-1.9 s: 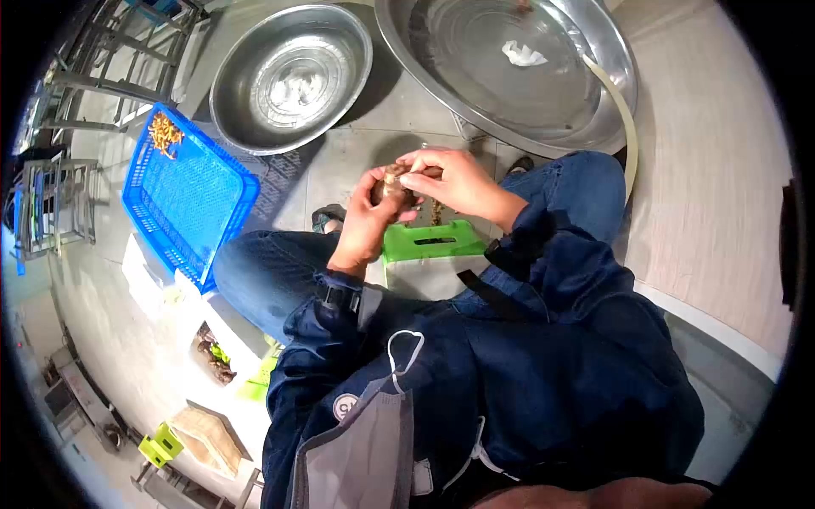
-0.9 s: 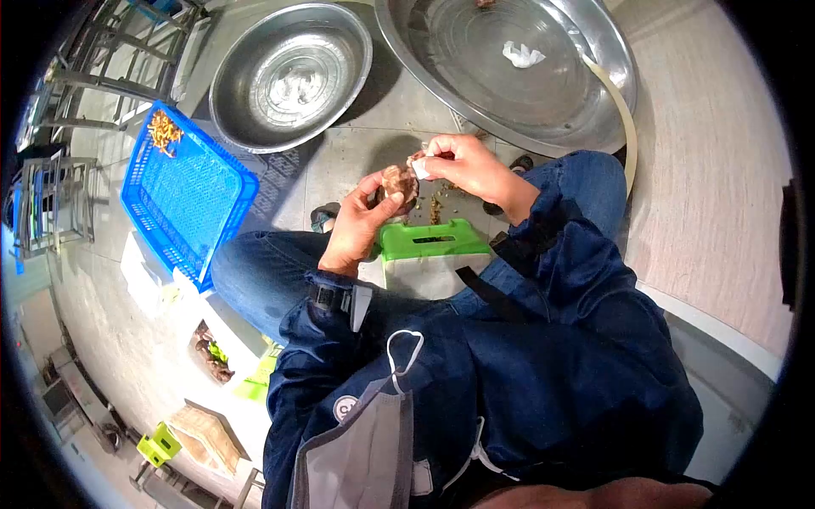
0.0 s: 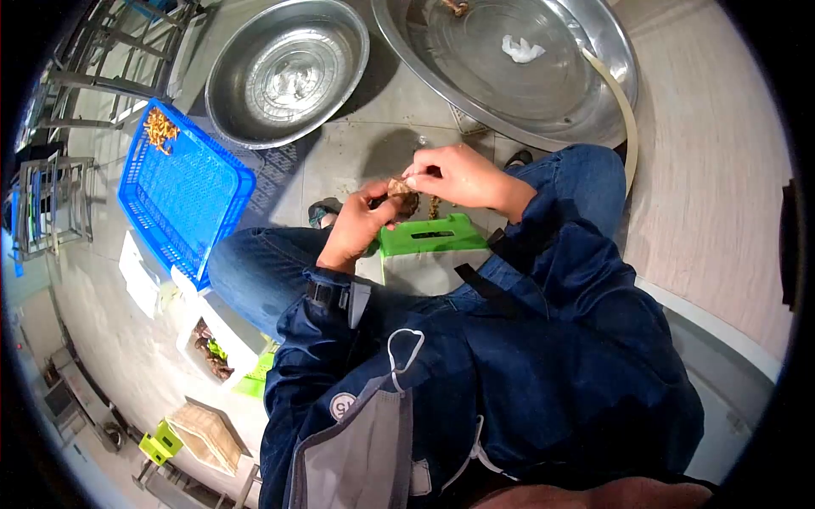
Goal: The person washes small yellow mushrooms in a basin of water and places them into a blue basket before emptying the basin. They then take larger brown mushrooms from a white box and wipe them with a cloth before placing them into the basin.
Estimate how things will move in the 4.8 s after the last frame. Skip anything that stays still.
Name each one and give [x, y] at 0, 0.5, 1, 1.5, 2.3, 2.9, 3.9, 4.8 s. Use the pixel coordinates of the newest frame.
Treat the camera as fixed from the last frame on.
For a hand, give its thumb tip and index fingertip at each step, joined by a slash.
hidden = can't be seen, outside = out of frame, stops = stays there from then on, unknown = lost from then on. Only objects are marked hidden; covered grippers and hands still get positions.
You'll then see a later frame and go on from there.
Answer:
brown mushroom: [401, 196] [394, 189] [396, 191] [395, 192] [393, 196] [391, 195] [393, 176] [510, 91]
small white wiping cloth: [410, 181] [402, 174] [403, 165] [407, 165] [408, 173] [406, 165] [443, 116] hidden
left hand: [400, 199]/[407, 188] [388, 185]/[395, 177] [393, 188]/[395, 178] [383, 182]/[395, 179] [375, 182]/[395, 179] [375, 179]/[393, 174] [380, 160]/[400, 160] [162, 310]/[157, 294]
right hand: [414, 180]/[424, 177] [410, 176]/[417, 172] [408, 170]/[413, 168] [409, 173]/[415, 169] [411, 178]/[419, 177] [412, 173]/[420, 171] [448, 126]/[453, 129] [431, 147]/[427, 135]

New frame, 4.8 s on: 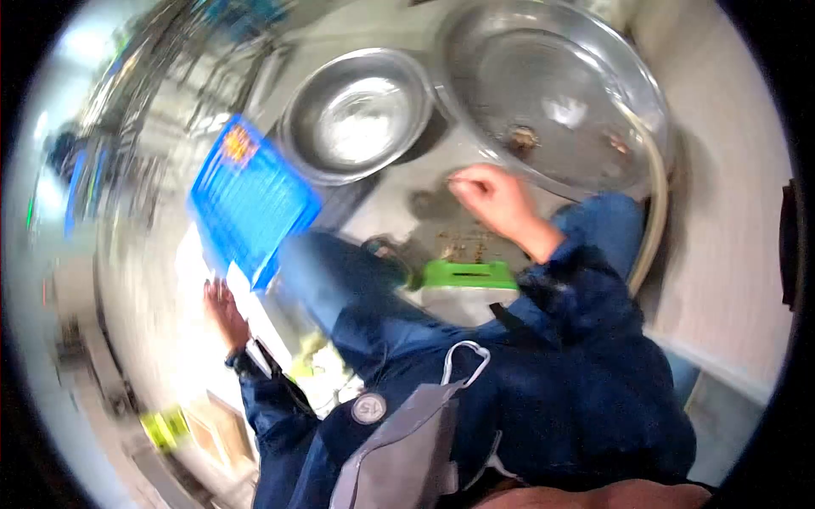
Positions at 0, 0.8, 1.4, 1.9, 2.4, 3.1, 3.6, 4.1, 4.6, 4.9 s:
brown mushroom: hidden hidden [236, 341] [312, 240] [449, 224] [428, 234] [430, 235] [435, 237] [436, 227] [436, 231]
small white wiping cloth: hidden hidden hidden [439, 216] [466, 211] [448, 225] [451, 224] [455, 232] [458, 219] [448, 221]
left hand: [215, 297]/[213, 284] [246, 333]/[245, 335] [231, 341]/[227, 338] [269, 237]/[290, 222] [432, 207]/[443, 201] [438, 237]/[435, 218] [441, 240]/[440, 220] [440, 243]/[447, 224] [434, 230]/[433, 213] [424, 221]/[434, 212]
right hand: [458, 189]/[457, 180] [463, 212]/[465, 208] [462, 217]/[466, 214] [440, 216]/[446, 221] [464, 212]/[469, 213] [454, 224]/[464, 227] [456, 222]/[464, 226] [460, 229]/[468, 233] [460, 217]/[462, 221] [454, 220]/[460, 222]

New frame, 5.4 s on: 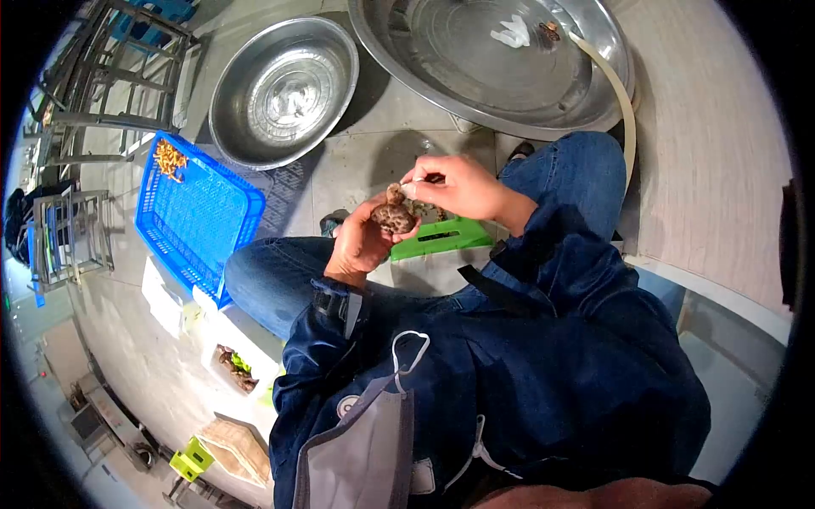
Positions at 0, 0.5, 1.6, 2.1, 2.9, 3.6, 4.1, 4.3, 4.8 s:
brown mushroom: [393, 213] [399, 218] [384, 213] [391, 215] [384, 218] [390, 220] [393, 225] [387, 226] [382, 112]
small white wiping cloth: [406, 188] [406, 185] [406, 187] [408, 182] [412, 175] [405, 195] [397, 202] hidden hidden
left hand: [380, 197]/[401, 194] [386, 201]/[396, 193] [365, 194]/[396, 197] [371, 191]/[396, 191] [372, 193]/[394, 190] [371, 190]/[395, 196] [372, 188]/[400, 197] [377, 188]/[400, 197] [403, 84]/[413, 82]
right hand: [412, 192]/[418, 189] [412, 197]/[419, 196] [411, 190]/[419, 191] [409, 194]/[409, 185] [414, 176]/[425, 177] [409, 193]/[422, 195] [407, 202]/[415, 200] [408, 201]/[411, 200] [437, 190]/[437, 187]

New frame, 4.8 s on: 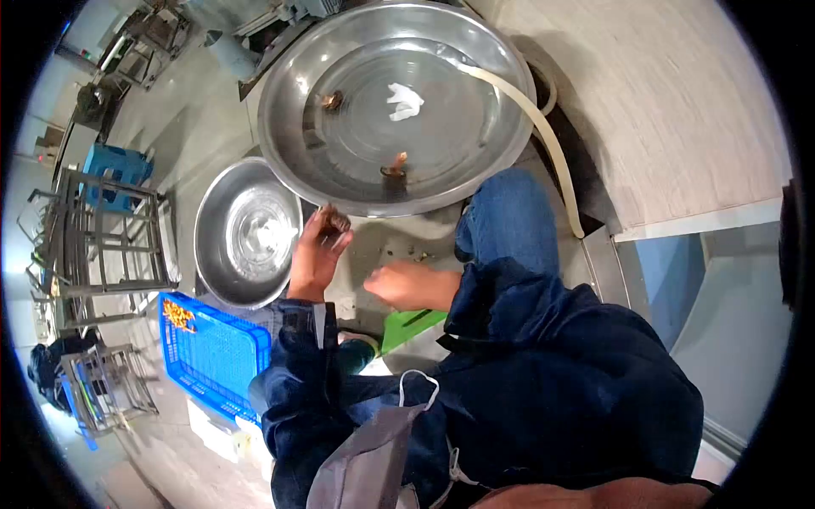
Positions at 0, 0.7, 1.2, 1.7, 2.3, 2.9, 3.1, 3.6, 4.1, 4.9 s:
brown mushroom: [335, 224] [416, 157] stops
large brown mushroom: hidden hidden hidden hidden hidden hidden hidden [297, 482] [298, 480] [260, 360]
left hand: [317, 219]/[327, 211] [230, 250]/[238, 242] [238, 43]/[243, 37] unknown
right hand: [381, 293]/[381, 290] [373, 307]/[373, 303] [366, 267]/[365, 268] [365, 208]/[361, 206] [369, 187]/[370, 188] [358, 239]/[353, 234] [366, 245]/[366, 243] [340, 280]/[344, 273] [352, 285]/[355, 278] [345, 284]/[349, 284]

